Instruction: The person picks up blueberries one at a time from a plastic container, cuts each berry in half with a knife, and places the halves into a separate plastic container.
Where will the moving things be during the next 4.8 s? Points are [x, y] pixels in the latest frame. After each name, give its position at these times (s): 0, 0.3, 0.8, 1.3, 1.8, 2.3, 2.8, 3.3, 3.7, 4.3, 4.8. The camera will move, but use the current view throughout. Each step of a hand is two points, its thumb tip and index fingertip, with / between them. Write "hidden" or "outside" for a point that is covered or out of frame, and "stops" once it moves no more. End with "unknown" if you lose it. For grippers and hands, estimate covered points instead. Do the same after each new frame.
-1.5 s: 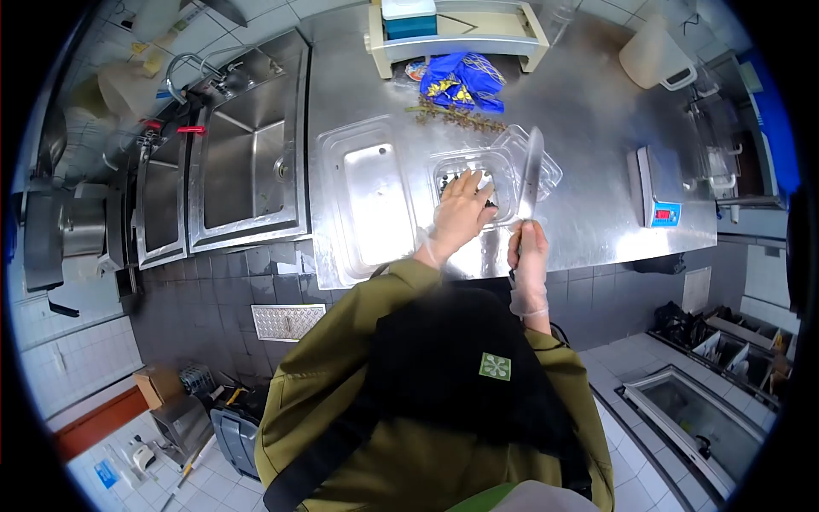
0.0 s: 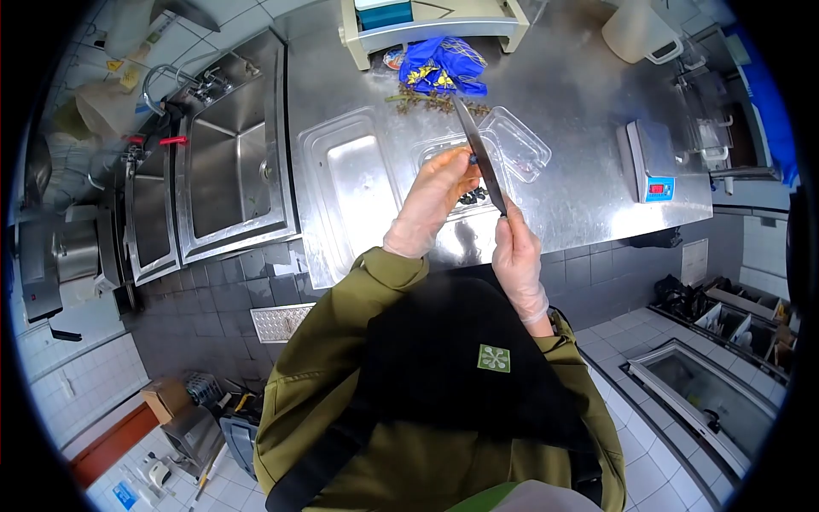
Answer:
large kitchen knife with black handle: [489, 179] [487, 178] [485, 181] [490, 179] [490, 178] [488, 176] [494, 179] [493, 182] [494, 182] [519, 194] [481, 185]
left hand: [461, 154]/[478, 149] [472, 165]/[485, 161] [457, 154]/[471, 153] [470, 163]/[482, 155] [473, 165]/[477, 156] [479, 172]/[494, 161] [461, 161]/[476, 158] [473, 174]/[468, 162] [474, 174]/[473, 168] [433, 167]/[435, 166] [418, 185]/[423, 180]
right hand: [501, 220]/[504, 192] [501, 219]/[502, 195] [496, 222]/[495, 201] [501, 221]/[504, 199] [496, 217]/[493, 200] [495, 215]/[493, 198] [503, 208]/[488, 205] [496, 205]/[493, 194] [498, 208]/[498, 197] [527, 227]/[519, 213] [508, 214]/[497, 200]

